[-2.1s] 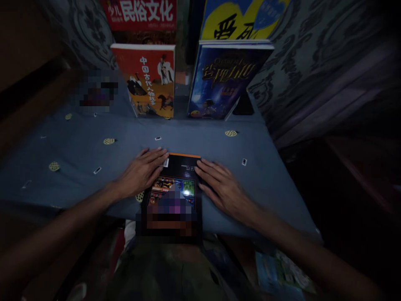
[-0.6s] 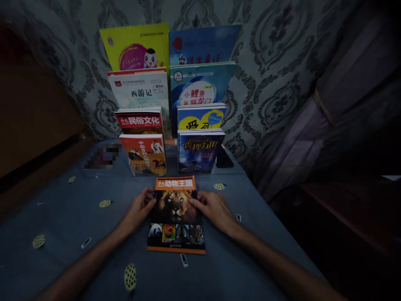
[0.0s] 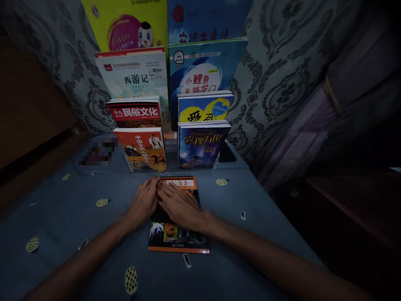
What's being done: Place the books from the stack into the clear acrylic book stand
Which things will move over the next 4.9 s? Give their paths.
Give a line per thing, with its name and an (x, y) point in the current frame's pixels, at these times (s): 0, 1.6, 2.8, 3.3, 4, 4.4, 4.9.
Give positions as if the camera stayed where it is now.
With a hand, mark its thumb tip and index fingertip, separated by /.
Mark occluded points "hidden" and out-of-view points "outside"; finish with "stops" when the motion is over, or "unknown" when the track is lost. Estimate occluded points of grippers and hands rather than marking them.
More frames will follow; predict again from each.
right hand: (159, 200)/(153, 190) (191, 188)/(183, 182) (195, 189)/(182, 181) (198, 184)/(190, 179) (202, 183)/(191, 176) stops

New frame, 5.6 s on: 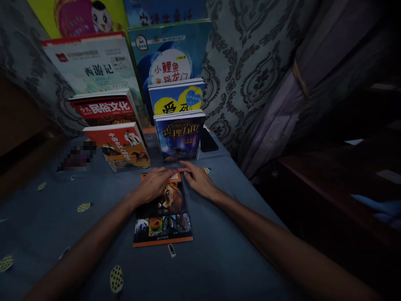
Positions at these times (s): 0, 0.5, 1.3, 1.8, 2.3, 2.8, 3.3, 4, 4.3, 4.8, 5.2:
animal book with lion cover and orange title band: (162, 206) (161, 203) (161, 204) (163, 203) (159, 205) (158, 206) (137, 206) (137, 199) (138, 199) (136, 202) (143, 203)
left hand: (169, 178)/(177, 173) (172, 189)/(181, 183) (176, 242)/(193, 236) (146, 184)/(152, 176) (145, 184)/(152, 177) (145, 184)/(153, 177) (156, 186)/(157, 180) (163, 203)/(162, 200) (161, 201)/(161, 200) (158, 197)/(157, 194) (139, 189)/(137, 186)
right hand: (185, 173)/(177, 162) (182, 176)/(173, 173) (176, 180)/(173, 176) (173, 180)/(170, 177) (142, 223)/(135, 219) (164, 234)/(154, 226) (129, 282)/(117, 268) (181, 173)/(176, 174) (180, 175)/(174, 175) (171, 192)/(164, 189) (171, 186)/(164, 182)

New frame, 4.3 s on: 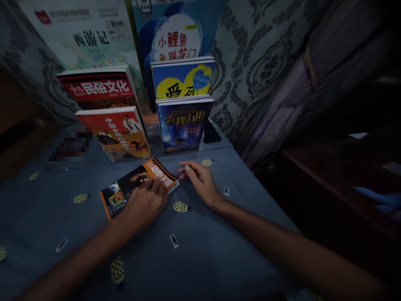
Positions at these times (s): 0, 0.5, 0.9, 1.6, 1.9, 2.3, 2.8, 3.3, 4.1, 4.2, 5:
animal book with lion cover and orange title band: (138, 190) (137, 193) (144, 194) (147, 185) (147, 185) (147, 188) (145, 185) (145, 184) (141, 188) (142, 187) (142, 185)
left hand: (163, 192)/(162, 191) (160, 188)/(158, 185) (139, 179)/(137, 177) (158, 217)/(164, 200) (160, 215)/(166, 209) (154, 196)/(162, 192) (143, 175)/(145, 164) (142, 174)/(142, 162) (133, 167)/(134, 163) (130, 164)/(132, 161) (120, 157)/(133, 160)
right hand: (184, 165)/(177, 165) (174, 183)/(166, 180) (173, 177)/(166, 172) (168, 173)/(161, 164) (168, 180)/(161, 172) (159, 204)/(159, 175) (142, 188)/(146, 166) (145, 192)/(153, 168) (147, 210)/(154, 183) (147, 209)/(155, 182) (153, 192)/(159, 171)

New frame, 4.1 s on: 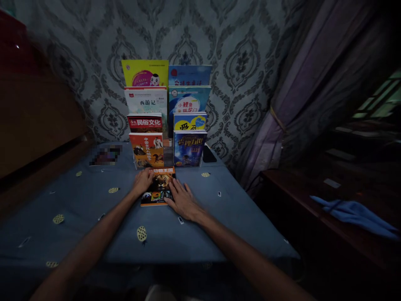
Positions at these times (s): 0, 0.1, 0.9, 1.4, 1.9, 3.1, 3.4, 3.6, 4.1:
animal book with lion cover and orange title band: (158, 186) (159, 186) (160, 183) (157, 178) (154, 171) (149, 138) (149, 140) (149, 144) (150, 149)
left hand: (153, 172)/(154, 170) (152, 169)/(153, 168) (149, 162)/(155, 166) (149, 155)/(154, 157) (149, 181)/(146, 162) (139, 143)/(132, 129) unknown
right hand: (164, 197)/(168, 183) (164, 197)/(169, 183) (168, 186)/(172, 176) (160, 166)/(157, 163) (156, 176)/(167, 155) (162, 142)/(161, 133) (161, 143)/(160, 136) (161, 144)/(159, 138) (163, 150)/(161, 144)

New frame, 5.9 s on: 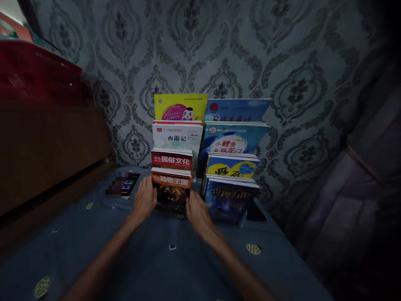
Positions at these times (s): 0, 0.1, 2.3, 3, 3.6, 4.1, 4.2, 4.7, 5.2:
dark book with red title band and landmark photos: (122, 184) (122, 184) hidden (205, 295) (208, 291) (209, 287) (209, 287) (214, 286) (213, 286)
right hand: (189, 200)/(185, 194) (189, 200)/(185, 194) (188, 253)/(179, 233) (220, 255)/(211, 241) (191, 266)/(183, 248) (215, 259)/(209, 241) (219, 259)/(211, 241) (228, 250)/(217, 228) (230, 250)/(219, 226)

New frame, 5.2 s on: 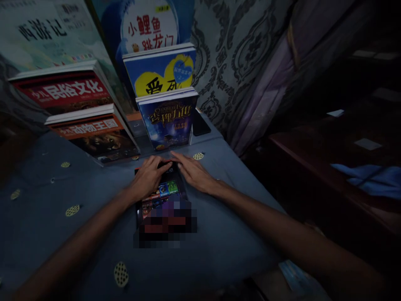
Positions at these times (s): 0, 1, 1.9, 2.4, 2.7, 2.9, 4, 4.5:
dark book with red title band and landmark photos: (162, 197) (163, 199) (161, 198) (159, 201) (160, 201) (160, 200) (183, 203) (173, 185)
left hand: (161, 171)/(173, 165) (174, 209)/(194, 205) (131, 177)/(143, 168) (129, 179)/(142, 169) (131, 180)/(143, 170) (133, 181)/(144, 173) (154, 220)/(162, 209) (156, 204)/(150, 189)
right hand: (178, 165)/(167, 152) (176, 170)/(165, 160) (158, 180)/(152, 179) (139, 225)/(130, 220) (145, 252)/(132, 246) (152, 249)/(138, 237) (207, 221)/(191, 203) (181, 182)/(182, 163)

